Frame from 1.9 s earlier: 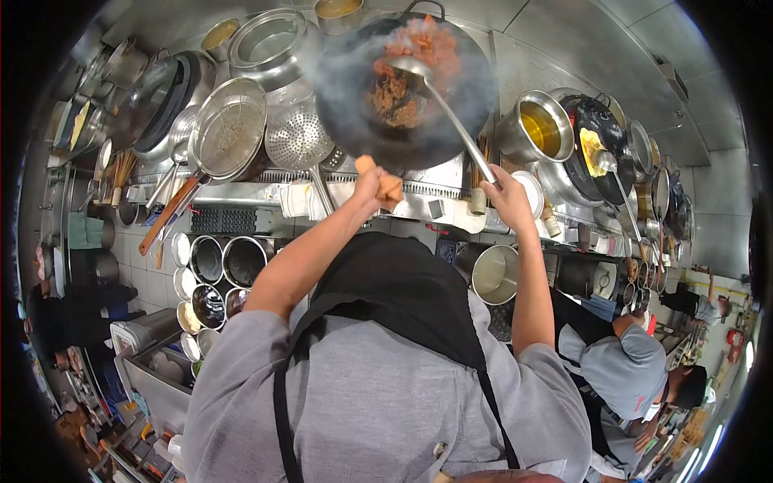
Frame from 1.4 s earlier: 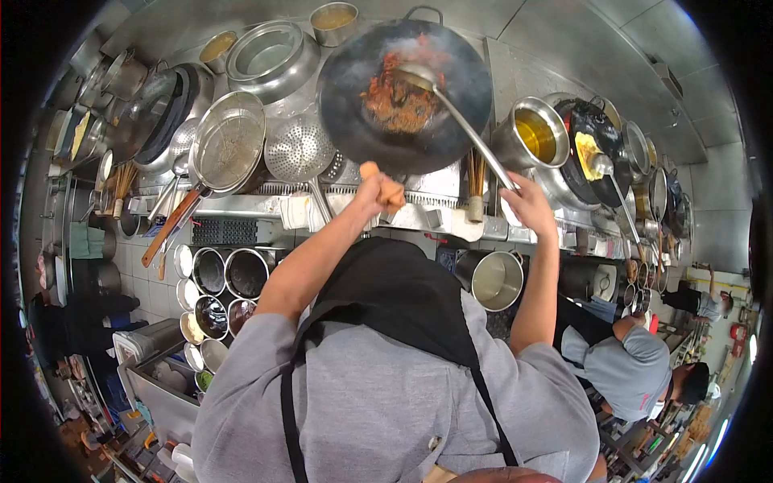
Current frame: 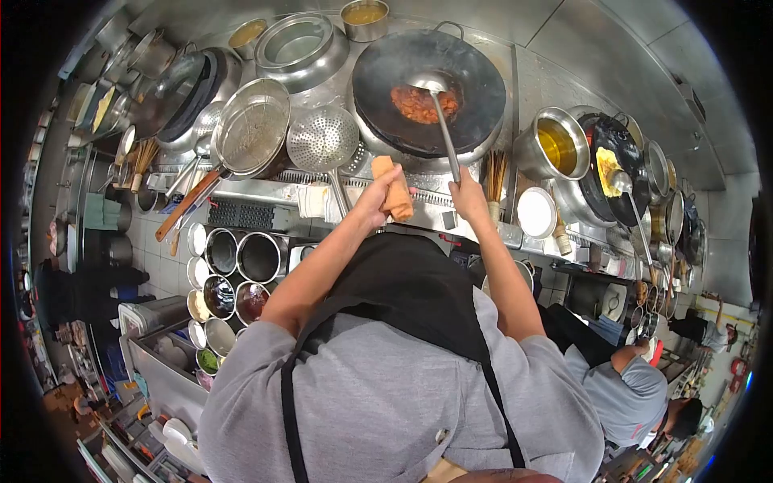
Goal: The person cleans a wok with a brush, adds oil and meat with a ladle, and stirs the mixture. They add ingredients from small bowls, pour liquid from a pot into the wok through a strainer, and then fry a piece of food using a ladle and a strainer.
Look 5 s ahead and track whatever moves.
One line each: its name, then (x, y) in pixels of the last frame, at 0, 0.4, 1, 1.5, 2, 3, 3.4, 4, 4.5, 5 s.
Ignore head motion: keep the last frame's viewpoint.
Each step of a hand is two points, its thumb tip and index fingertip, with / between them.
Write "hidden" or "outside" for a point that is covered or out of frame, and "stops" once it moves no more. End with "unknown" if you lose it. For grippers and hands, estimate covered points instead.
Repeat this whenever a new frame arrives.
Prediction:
large black wok: (429, 93) (428, 92) (424, 98) (428, 93) (423, 99) (420, 106) (429, 94) (425, 113) (421, 111) (423, 120)
long-handled steel ladle: (444, 130) (464, 145) (498, 128) (479, 122) (477, 155) (504, 126) (469, 146) (483, 138) (494, 147) (459, 176)
folded orange cloth: (393, 188) (413, 151) (404, 170) (386, 173) (414, 157) (397, 188) (410, 150) (395, 198) (407, 204) (395, 191)
red-sauced meat pieces: (423, 104) (427, 105) (428, 93) (423, 97) (416, 121) (432, 80) (428, 102) (437, 77) (430, 81) (419, 118)
left hand: (396, 163)/(405, 174) (416, 140)/(423, 141) (408, 158)/(410, 162) (381, 145)/(396, 159) (419, 146)/(424, 149) (402, 177)/(403, 177) (415, 138)/(419, 139) (398, 183)/(402, 185) (409, 188)/(407, 183) (400, 173)/(397, 177)
right hand: (456, 185)/(463, 171) (504, 222)/(509, 215) (500, 195)/(502, 193) (471, 167)/(476, 165) (526, 229)/(529, 220) (527, 208)/(527, 196) (469, 199)/(470, 201) (504, 221)/(505, 211) (498, 196)/(493, 192) (492, 214)/(469, 210)

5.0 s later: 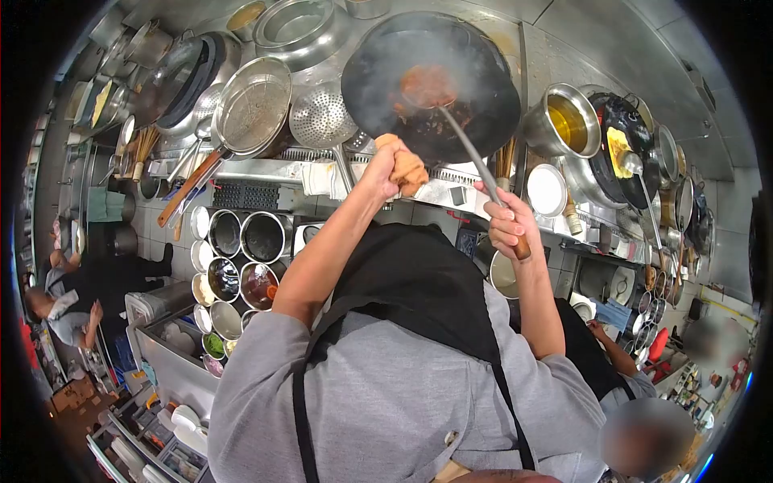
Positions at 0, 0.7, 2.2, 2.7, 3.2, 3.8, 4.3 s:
large black wok: (430, 87) (433, 85) (435, 66) stops
long-handled steel ladle: (469, 147) (489, 131) (311, 254) (295, 453) (305, 452) (298, 461) (249, 337)
folded orange cloth: (402, 164) (406, 181) (356, 343) (373, 422) (369, 431) (347, 430) (298, 386)
red-sauced meat pieces: (426, 87) (460, 70) (227, 257) (279, 457) (305, 452) stops
left hand: (407, 145)/(404, 150) (412, 168)/(398, 155) (350, 332)/(351, 331) (364, 425)/(369, 426) (362, 435)/(369, 435) (337, 434)/(342, 430) (290, 383)/(286, 375)
right hand: (504, 188)/(479, 183) (511, 171)/(492, 167) (401, 253)/(386, 259) (309, 432)/(311, 435) (319, 433)/(313, 432) (312, 447)/(310, 445) (335, 378)/(320, 360)

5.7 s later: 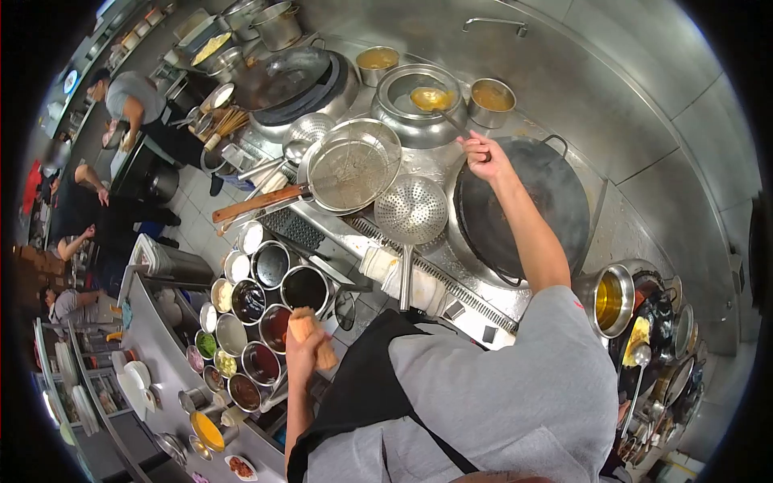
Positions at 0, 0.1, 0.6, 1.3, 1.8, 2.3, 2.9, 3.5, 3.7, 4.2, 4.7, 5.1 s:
long-handled steel ladle: (455, 123) (469, 113) (457, 115) (506, 205) (475, 265) (430, 279) stops
folded orange cloth: (312, 337) (307, 350) (326, 329) (310, 350) (351, 391) (395, 400) (517, 289) stops
bamboo wok brush: (535, 322) (535, 322) (535, 322) (535, 322) (535, 322) (535, 322) (578, 287) (514, 238) (550, 198) (558, 201) (544, 205) (534, 242)
left hand: (319, 331)/(306, 317) (314, 343)/(305, 331) (336, 322)/(323, 307) (315, 350)/(321, 334) (360, 394)/(366, 374) (415, 405)/(403, 379) (511, 299)/(517, 283) (505, 296)/(514, 283) stops
right hand: (470, 129)/(461, 134) (489, 125)/(474, 125) (450, 141)/(454, 146) (515, 277)/(512, 275) (452, 367)/(460, 358) (454, 344)/(465, 336) (554, 319)/(576, 302) (528, 259)/(527, 253) (555, 212)/(558, 209) (557, 211)/(564, 210) (549, 219)/(551, 214) (538, 255)/(541, 256)

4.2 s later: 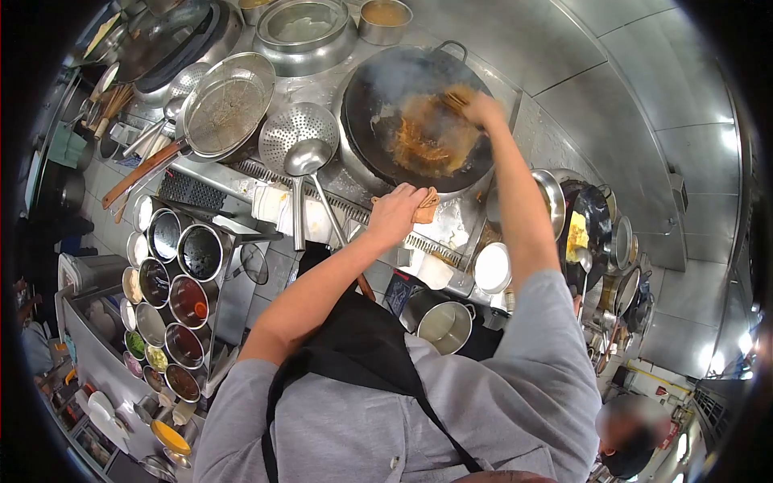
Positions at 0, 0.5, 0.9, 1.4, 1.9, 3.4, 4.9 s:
long-handled steel ladle: (329, 210) (329, 210) (329, 210) (329, 210) (329, 210) (329, 210) (373, 62)
folded orange cloth: (422, 206) (419, 205) (419, 204) (396, 227) (395, 198) (358, 187) (271, 273)
bamboo wok brush: (460, 101) (443, 107) (434, 145) (441, 146) (419, 149) (467, 241) (453, 254)
left hand: (411, 212)/(424, 192) (407, 212)/(420, 191) (406, 208)/(419, 192) (394, 198)/(399, 205) (404, 186)/(398, 184) (367, 181)/(348, 164) (269, 266)/(291, 253)
right hand: (461, 112)/(469, 112) (451, 122)/(454, 117) (442, 160)/(446, 161) (451, 167)/(454, 165) (433, 167)/(432, 149) (449, 248)/(466, 239) (398, 93)/(393, 88)

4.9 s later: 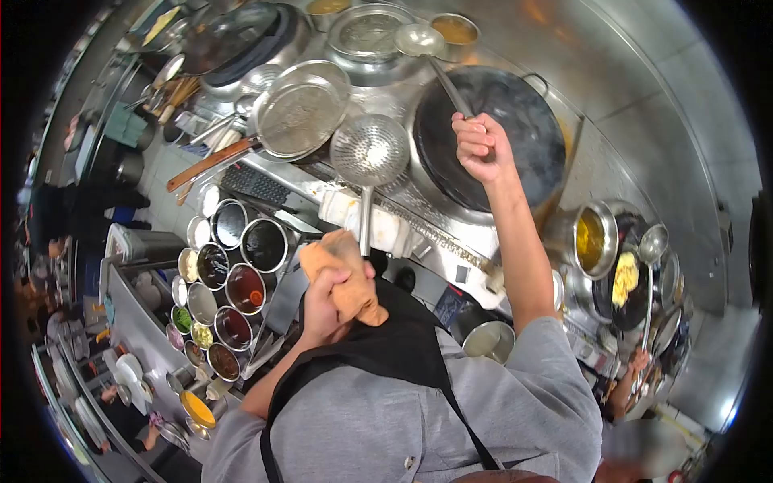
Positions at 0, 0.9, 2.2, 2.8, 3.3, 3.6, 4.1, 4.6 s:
long-handled steel ladle: (447, 85) (389, 212) (395, 219) stops
folded orange cloth: (343, 278) (401, 346) (460, 212) (460, 216) (455, 225) (458, 220) stops
bamboo wok brush: (495, 278) (495, 278) (487, 126) (476, 174) (473, 166) (530, 131) (500, 124) (460, 157)
left hand: (342, 271)/(363, 262) (418, 347)/(414, 318) (458, 225)/(461, 205) (459, 225)/(462, 202) (452, 231)/(463, 215) (454, 231)/(466, 207) stops
right hand: (472, 121)/(468, 116) (419, 287)/(423, 277) (498, 141)/(502, 139) (489, 202)/(491, 198) (486, 193)/(484, 181) (530, 147)/(535, 143) (508, 140)/(509, 137) (477, 170)/(479, 163)

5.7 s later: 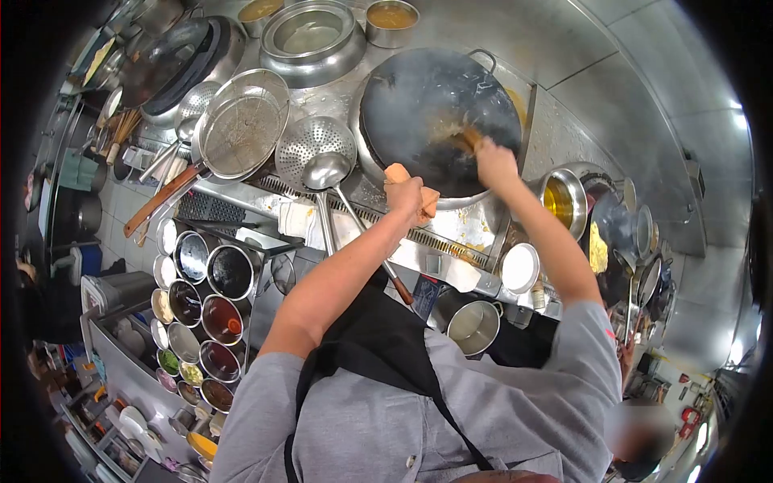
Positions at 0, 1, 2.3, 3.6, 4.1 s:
large black wok: (441, 122) (489, 106) (445, 135) (428, 136) (428, 136)
folded orange cloth: (413, 193) (449, 168) (414, 213) (285, 419) (297, 370)
bamboo wok brush: (467, 139) (487, 211) (492, 260) hidden hidden
left hand: (421, 182)/(416, 184) (466, 169)/(428, 141) (425, 199)/(419, 196) (276, 416)/(278, 409) (305, 367)/(292, 365)
right hand: (480, 161)/(482, 151) (491, 241)/(500, 218) (458, 254)/(476, 237) (363, 300)/(372, 293) (318, 184)/(319, 181)

